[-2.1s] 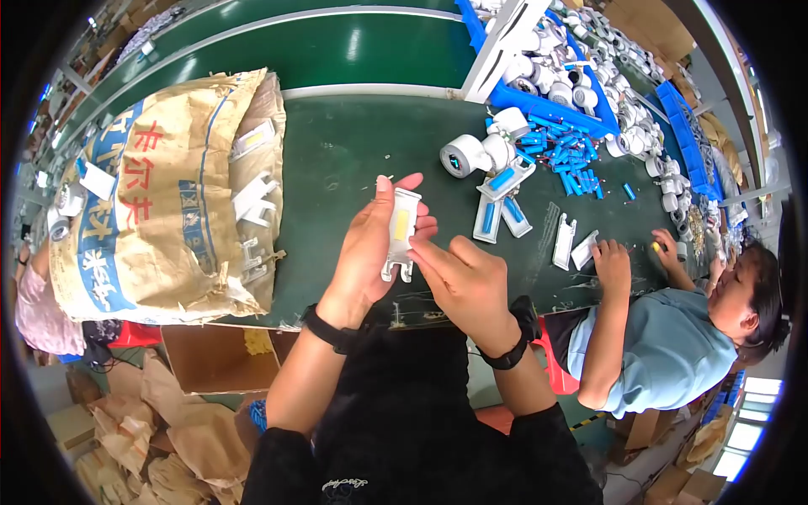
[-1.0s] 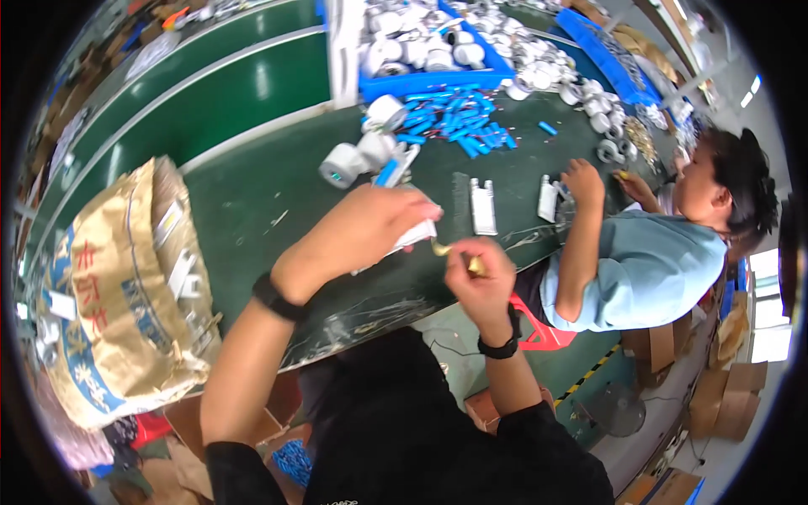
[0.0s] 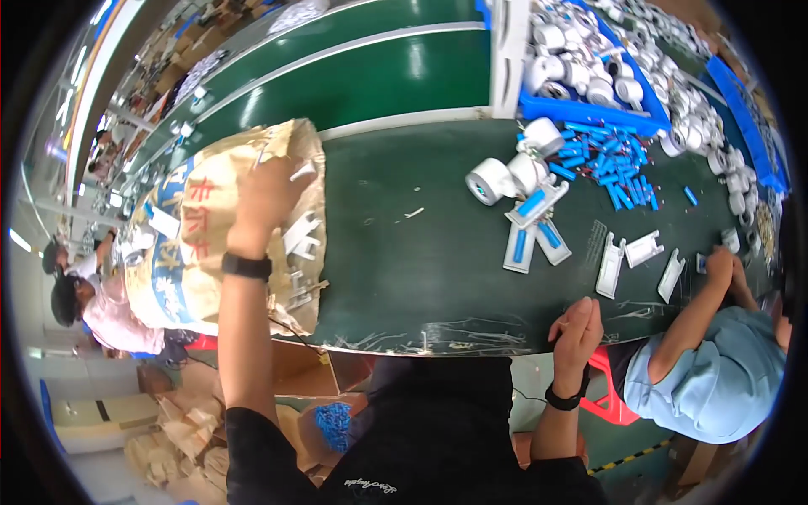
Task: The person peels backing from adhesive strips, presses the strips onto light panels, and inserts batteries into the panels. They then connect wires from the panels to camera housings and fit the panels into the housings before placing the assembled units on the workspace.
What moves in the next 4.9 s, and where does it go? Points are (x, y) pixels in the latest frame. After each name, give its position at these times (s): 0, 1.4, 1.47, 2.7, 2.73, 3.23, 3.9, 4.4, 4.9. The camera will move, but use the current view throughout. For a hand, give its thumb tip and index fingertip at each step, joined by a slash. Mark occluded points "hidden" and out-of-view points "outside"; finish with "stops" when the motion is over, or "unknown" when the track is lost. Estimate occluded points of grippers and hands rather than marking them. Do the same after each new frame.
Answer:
white plastic light panel: (302, 172) (389, 255) (376, 253) (423, 292) (442, 291) (596, 250) (601, 272) stops
yellow adhesive backing strip: hidden (394, 265) (379, 260) (491, 260) (517, 270) (574, 345) hidden hidden hidden
left hand: (309, 178)/(295, 162) (373, 258)/(370, 211) (354, 252)/(365, 210) (410, 281)/(425, 259) (435, 280)/(448, 258) (591, 264)/(582, 225) (278, 344)/(272, 326) (249, 421)/(238, 411) (309, 373)/(311, 367)
right hand: (584, 302)/(571, 318) (446, 261)/(423, 274) (436, 269)/(424, 265) (502, 279)/(508, 269) (519, 286)/(526, 277) (573, 350)/(583, 348) (344, 365)/(363, 367) (313, 326)/(321, 332) (294, 422)/(292, 410)

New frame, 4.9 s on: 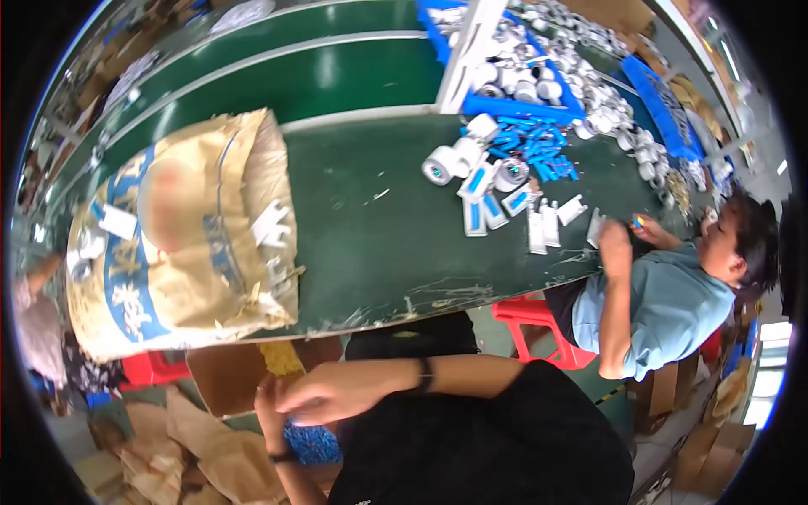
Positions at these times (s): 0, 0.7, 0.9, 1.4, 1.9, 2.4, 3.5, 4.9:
white round housing with wired panel: (442, 164) (417, 161) (393, 153) (407, 133) (384, 140) (388, 140) (337, 71) (326, 61)
white round housing with wired panel: (482, 129) (482, 129) (482, 129) (482, 129) (491, 132) (490, 130) (381, 51) (359, 48)
white round housing with wired panel: (510, 174) (510, 172) (480, 158) hidden hidden hidden (507, 185) (507, 185)
left hand: (274, 383)/(274, 378) (412, 178)/(410, 139) (388, 171)/(392, 133) (407, 167)/(418, 138) (406, 167)/(395, 158) (410, 166)/(411, 170) (330, 78)/(327, 79) (307, 79)/(306, 81)
right hand: (303, 424)/(291, 415) (514, 189)/(520, 168) (483, 163)/(492, 148) (479, 157)/(485, 150) (490, 156)/(497, 150) (494, 144)/(499, 145) (384, 61)/(385, 64) (369, 64)/(371, 67)

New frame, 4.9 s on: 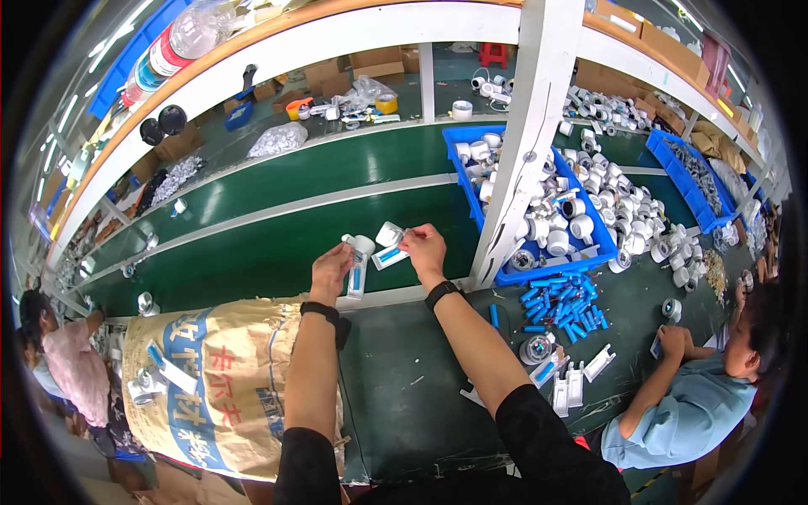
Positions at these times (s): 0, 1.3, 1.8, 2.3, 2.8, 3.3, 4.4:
white round housing with wired panel: (361, 245) (353, 315) stops
white round housing with wired panel: (390, 235) (382, 326) stops
white round housing with wired panel: hidden (450, 352) (391, 341) (391, 341) (391, 341) (387, 340) (384, 336)
white round housing with wired panel: (537, 350) (520, 343) (456, 337) (454, 337) (454, 337) (440, 335) (431, 337)
left hand: (348, 244)/(348, 243) (451, 354)/(448, 321) (373, 343)/(363, 326) (393, 361)/(394, 364) (382, 361)/(390, 365) (385, 360)/(384, 351) (371, 361)/(372, 348)
right hand: (405, 230)/(408, 233) (518, 363)/(526, 330) (452, 354)/(464, 323) (482, 357)/(489, 339) (489, 359)/(493, 352) (474, 354)/(473, 350) (461, 361)/(460, 358)

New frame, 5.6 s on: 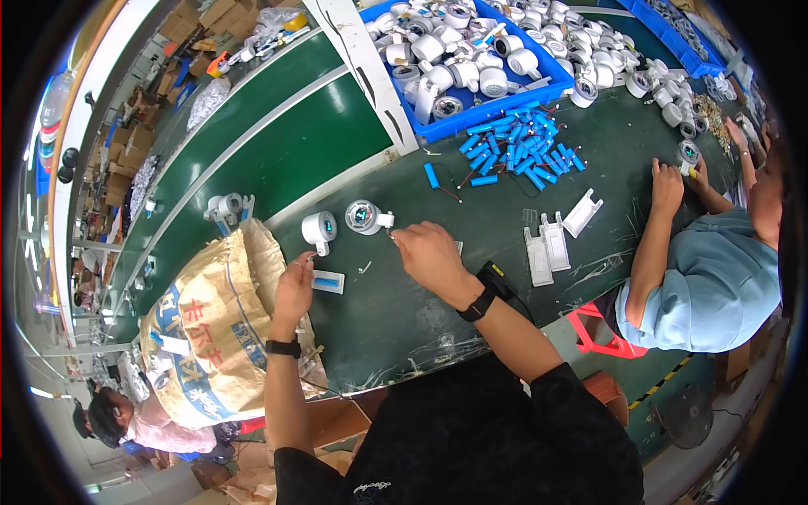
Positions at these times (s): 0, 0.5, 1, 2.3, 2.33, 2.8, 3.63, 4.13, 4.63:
white round housing with wired panel: (319, 229) (319, 230) (309, 199) (250, 170) stops
white round housing with wired panel: (362, 217) (362, 218) (359, 211) (292, 142) (291, 141) (287, 148) (277, 155) (271, 159) (268, 163)
left hand: (310, 262)/(313, 253) (313, 265)/(305, 245) (325, 211)/(303, 183) (307, 153)/(283, 136) (306, 152)/(282, 136) (301, 159)/(278, 141) (366, 350)/(347, 335) (373, 342)/(356, 325) (374, 339)/(356, 321)
right hand: (400, 241)/(399, 238) (399, 243)/(397, 238) (395, 238)/(392, 234) (326, 142)/(319, 139) (322, 140)/(316, 138) (316, 148)/(314, 147) (306, 156)/(306, 151) (300, 157)/(299, 156) (291, 158)/(293, 158)

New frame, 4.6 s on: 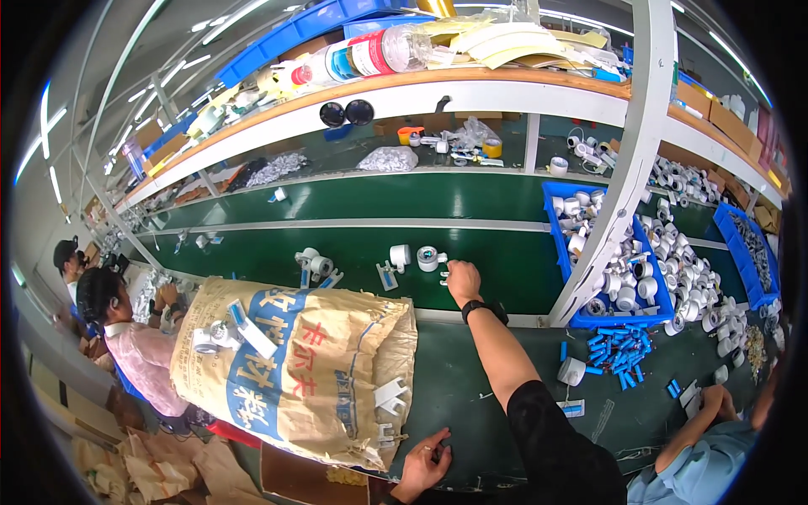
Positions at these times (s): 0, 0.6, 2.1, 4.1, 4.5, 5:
white round housing with wired panel: (428, 258) (418, 258) (428, 275) (602, 409) (629, 402) (642, 403)
left hand: (449, 449)/(446, 429) (450, 451)/(448, 431) (450, 453)/(452, 435) (601, 429)/(605, 394) (631, 416)/(631, 386) (595, 445)/(606, 420)
right hand: (450, 269)/(451, 270) (442, 272)/(441, 270) (445, 267)/(439, 267) (635, 428)/(630, 419) (650, 417)/(647, 411) (664, 406)/(668, 399)

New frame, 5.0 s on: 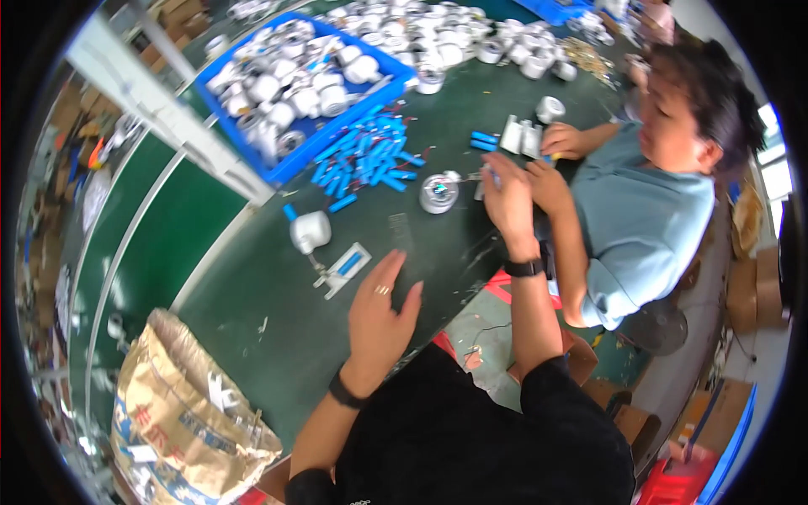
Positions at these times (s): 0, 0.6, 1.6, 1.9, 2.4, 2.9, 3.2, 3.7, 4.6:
white round housing with wired panel: (311, 231) (279, 256) (210, 320) (201, 324) (198, 328) (192, 349) (191, 352) (186, 350) (177, 313)
left hand: (410, 287)/(392, 254) (273, 328)/(246, 309) (231, 320)/(198, 312) (220, 322)/(190, 315) (219, 326)/(185, 318) (216, 345)/(180, 335) (213, 348)/(178, 338) (208, 348)/(174, 338) (201, 311)/(167, 299)
right hand: (481, 173)/(480, 161) (296, 270)/(269, 238) (259, 328)/(243, 312) (257, 328)/(242, 316) (257, 315)/(248, 304) (244, 331)/(238, 321) (245, 344)/(241, 339) (244, 348)/(243, 341) (227, 316)/(225, 307)

